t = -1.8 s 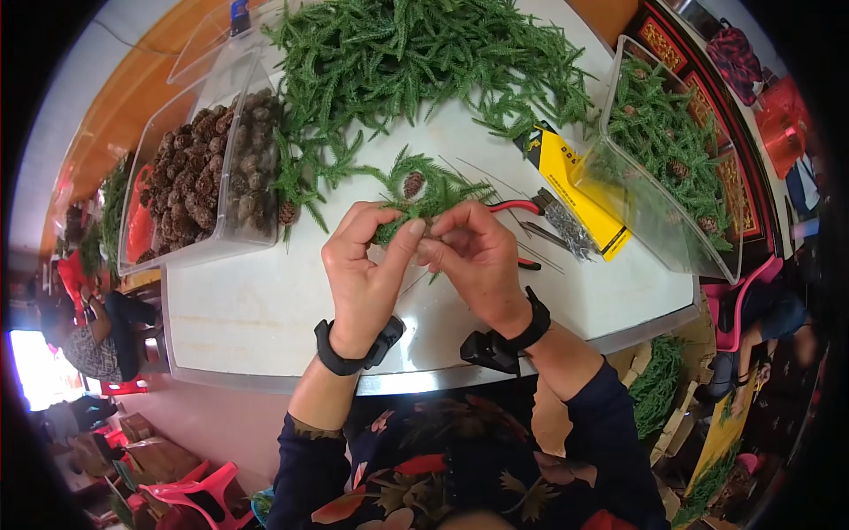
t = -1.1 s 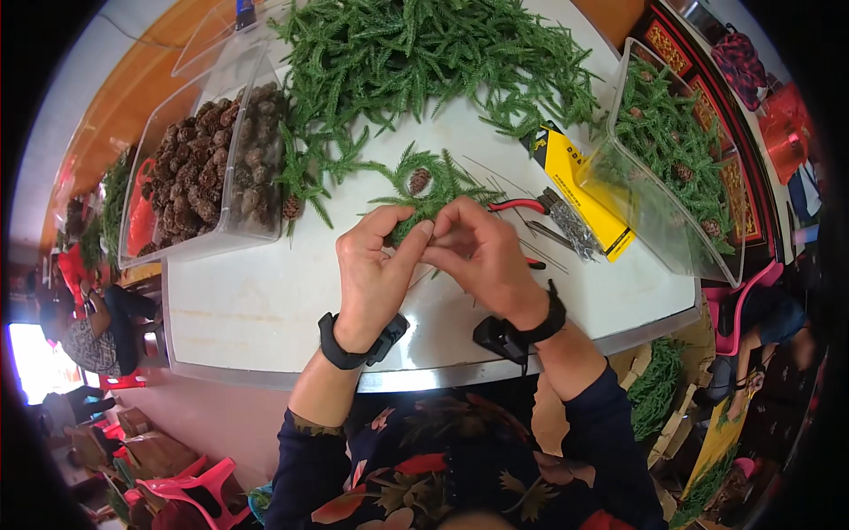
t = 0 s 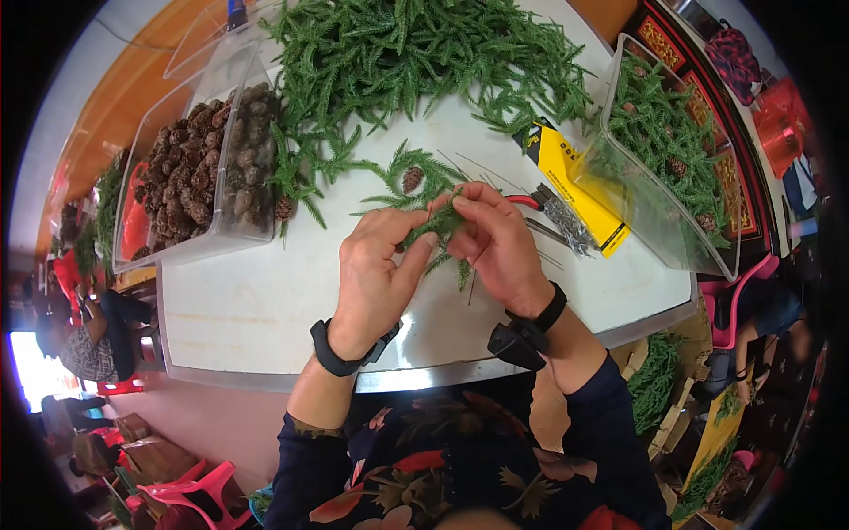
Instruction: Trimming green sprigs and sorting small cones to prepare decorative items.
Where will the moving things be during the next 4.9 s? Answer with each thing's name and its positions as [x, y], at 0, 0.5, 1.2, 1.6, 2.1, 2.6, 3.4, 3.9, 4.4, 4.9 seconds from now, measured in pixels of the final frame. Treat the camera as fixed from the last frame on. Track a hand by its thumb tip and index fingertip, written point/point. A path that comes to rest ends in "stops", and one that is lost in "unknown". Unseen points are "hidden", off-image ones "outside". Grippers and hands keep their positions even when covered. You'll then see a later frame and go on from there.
green sprig with wired pine cone: [435, 228] [432, 242] [414, 314] [408, 318] [418, 322] [434, 327] [452, 349] [454, 373] [452, 381] [445, 348]
left hand: [427, 241]/[426, 220] [424, 246]/[430, 229] [408, 309]/[416, 294] [394, 312]/[404, 296] [417, 320]/[414, 306] [423, 325]/[424, 318] [437, 340]/[438, 336] [443, 342]/[455, 354] [438, 345]/[452, 355] [433, 343]/[430, 336]
right hand: [461, 203]/[456, 198] [475, 209]/[471, 195] [419, 306]/[424, 276] [413, 346]/[410, 299] [434, 344]/[429, 309] [447, 317]/[443, 306] [457, 320]/[453, 315] [476, 334]/[460, 333] [483, 336]/[458, 338] [457, 327]/[456, 319]

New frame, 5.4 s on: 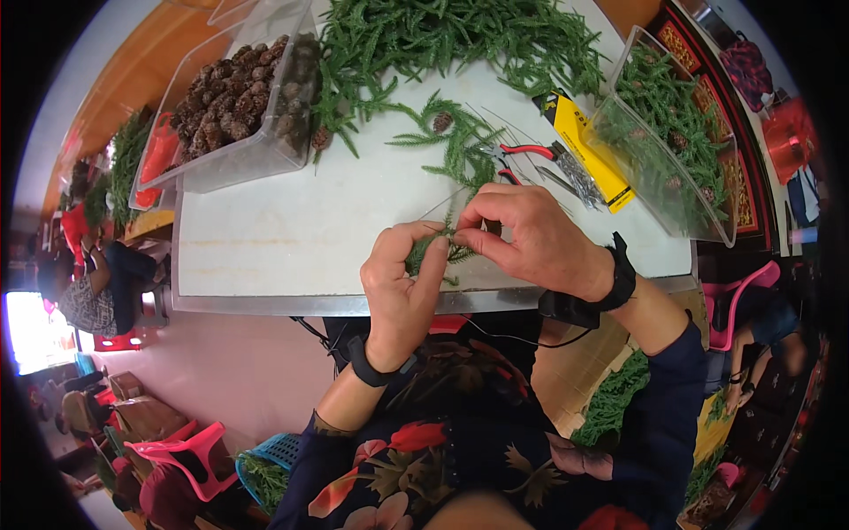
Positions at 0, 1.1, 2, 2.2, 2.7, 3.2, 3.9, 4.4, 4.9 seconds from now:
green sprig with wired pine cone: [440, 252] [433, 266] [443, 284] [441, 286] [433, 317] [440, 313] [445, 305] [448, 308] [439, 276]
left hand: [436, 246]/[435, 233] [433, 255]/[439, 250] [442, 269]/[447, 270] [436, 267]/[442, 264] [429, 280]/[447, 278] [436, 288]/[446, 289] [446, 276]/[452, 277] [450, 280]/[458, 282] [436, 261]/[438, 254]
right hand: [467, 238]/[477, 227] [449, 240]/[446, 227] [458, 262]/[449, 249] [464, 248]/[451, 229] [468, 262]/[447, 258] [467, 272]/[457, 267] [469, 263]/[458, 250] [472, 271]/[469, 261] [468, 270]/[473, 260]

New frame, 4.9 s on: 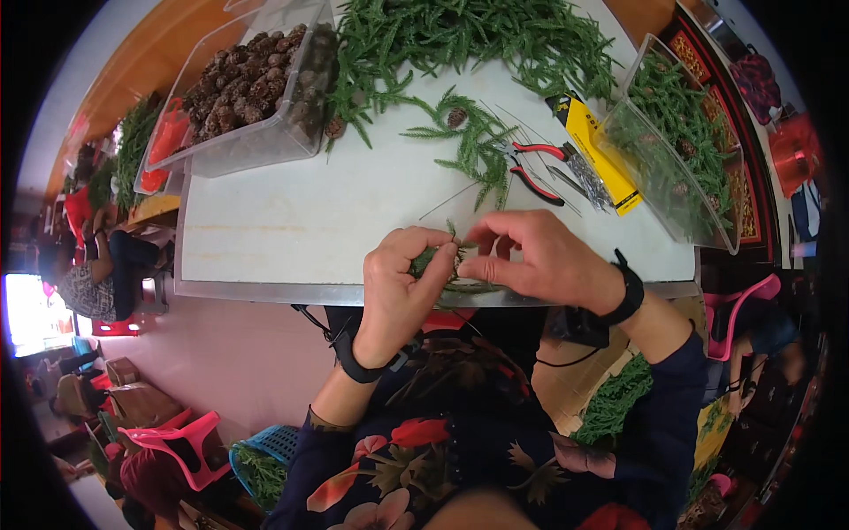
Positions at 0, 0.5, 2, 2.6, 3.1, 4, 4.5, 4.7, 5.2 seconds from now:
green sprig with wired pine cone: [448, 265] [435, 236] [416, 148] [416, 154] [414, 159] [418, 154] [437, 148] [431, 155] [428, 155]
red and black pliers: [523, 159] [523, 159] [469, 125] [471, 132] [474, 136] [493, 122] [491, 135] [494, 142] [491, 124]
left hand: [445, 250]/[448, 242] [431, 242]/[430, 208] [416, 131]/[424, 114] [413, 131]/[421, 118] [409, 135]/[422, 126] [416, 124]/[431, 120] [432, 132]/[435, 111] [431, 135]/[435, 115] [420, 126]/[431, 113]
right hand: [478, 259]/[482, 250] [515, 206]/[516, 175] [482, 158]/[475, 131] [485, 164]/[471, 133] [485, 167]/[471, 140] [523, 134]/[501, 94] [489, 171]/[488, 130] [491, 183]/[481, 155] [509, 158]/[501, 108]

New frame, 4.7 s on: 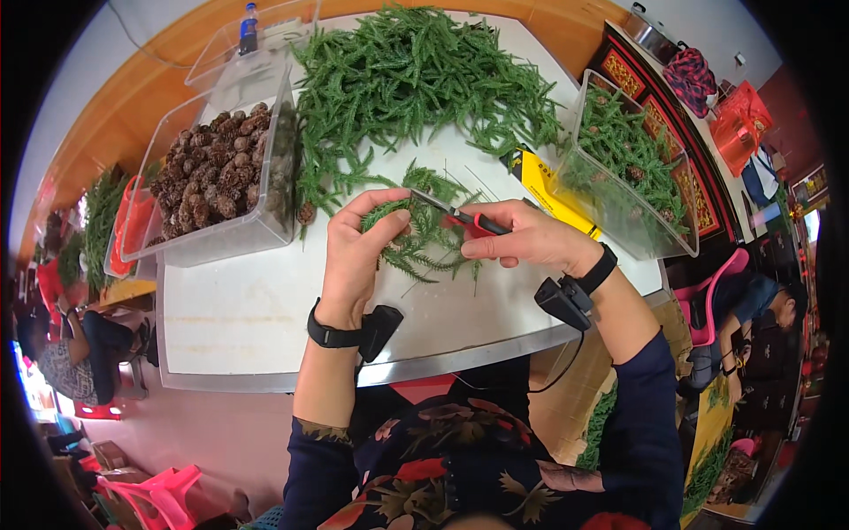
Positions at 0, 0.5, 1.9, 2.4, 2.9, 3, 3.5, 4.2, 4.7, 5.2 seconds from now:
green sprig with wired pine cone: [405, 236] [402, 235] [402, 234] [412, 256] [421, 313] [426, 324] [444, 353] [445, 357] [422, 362] [409, 329]
red and black pliers: [466, 219] [462, 203] [460, 211] [479, 229] [481, 295] [484, 305] [494, 336] [496, 333] [478, 328] [464, 305]
left hand: [403, 216]/[404, 195] [392, 209]/[400, 193] [397, 209]/[400, 192] [414, 227]/[423, 206] [424, 290]/[425, 278] [429, 299]/[430, 289] [443, 334]/[443, 325] [438, 340]/[440, 304] [413, 339]/[418, 300] [405, 324]/[375, 282]
right hand: [466, 256]/[451, 228] [478, 227]/[467, 182] [459, 239]/[466, 221] [480, 263]/[473, 236] [481, 325]/[485, 293] [485, 331]/[489, 297] [497, 361]/[499, 327] [502, 358]/[504, 324] [494, 349]/[488, 317] [473, 335]/[468, 300]

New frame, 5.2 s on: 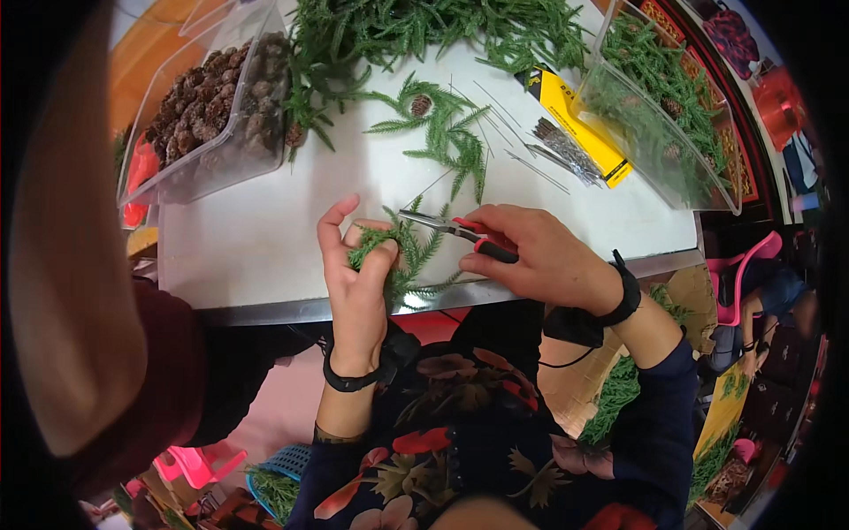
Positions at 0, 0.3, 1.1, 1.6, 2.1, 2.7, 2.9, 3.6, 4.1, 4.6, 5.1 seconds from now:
green sprig with wired pine cone: [395, 254] [390, 245] [376, 243] [372, 243] [380, 258] [397, 269] [420, 251] hidden hidden hidden hidden
red and black pliers: [463, 231] [455, 233] [437, 229] [437, 231] [440, 235] [472, 254] [509, 245] [675, 77] [517, 137] [527, 141] [527, 141]
small pine cone with wire: [295, 135] [295, 135] [295, 135] [295, 135] [295, 135] [295, 135] [295, 135] [295, 135] [295, 135] [295, 135] [313, 126]
left hand: [390, 247]/[360, 200] [397, 246]/[345, 199] [390, 251]/[318, 206] [385, 251]/[317, 204] [390, 251]/[345, 205] [402, 268]/[397, 242] [428, 271]/[413, 231] [288, 404]/[302, 385] [282, 409]/[295, 391] [251, 409]/[262, 392] [183, 378]/[195, 360]
right hand: [470, 266]/[469, 225] [462, 267]/[464, 235] [442, 262]/[453, 241] [440, 268]/[454, 247] [450, 267]/[462, 242] [470, 283]/[489, 255] [510, 274]/[525, 245] [647, 94]/[663, 86] [511, 160]/[540, 132] [384, 129]/[381, 112] [316, 137]/[307, 122]

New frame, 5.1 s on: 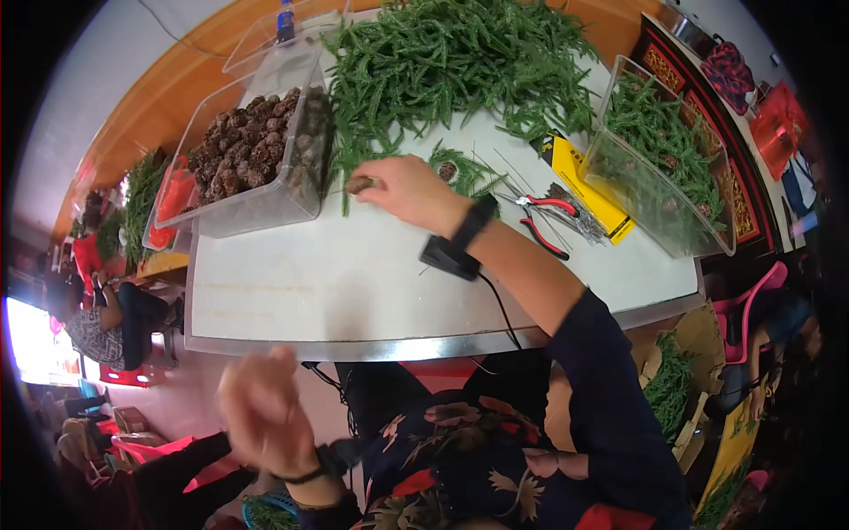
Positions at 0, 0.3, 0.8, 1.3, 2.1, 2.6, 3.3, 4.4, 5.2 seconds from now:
small pine cone with wire: [359, 184] [423, 206] [441, 195] [454, 188] [517, 134] [522, 131] [474, 172] [463, 184] [485, 161]
green sprig: [436, 160] [436, 160] [436, 160] [436, 160] [441, 164] [414, 142] [423, 159] [430, 195] [441, 191]
left hand: [230, 385]/[245, 372] [394, 221]/[395, 202] [424, 183]/[433, 182] [424, 171]/[435, 180] [436, 195]/[439, 179] [411, 158]/[407, 151] [420, 180]/[428, 163] [430, 190]/[424, 184] [431, 190]/[424, 177]
right hand: [363, 195]/[354, 180] [426, 224]/[420, 222] [445, 211]/[440, 180] [446, 203]/[451, 173] [516, 137]/[508, 128] [527, 132]/[515, 127] [481, 179]/[460, 169] [472, 199]/[453, 184] [497, 161]/[471, 155]

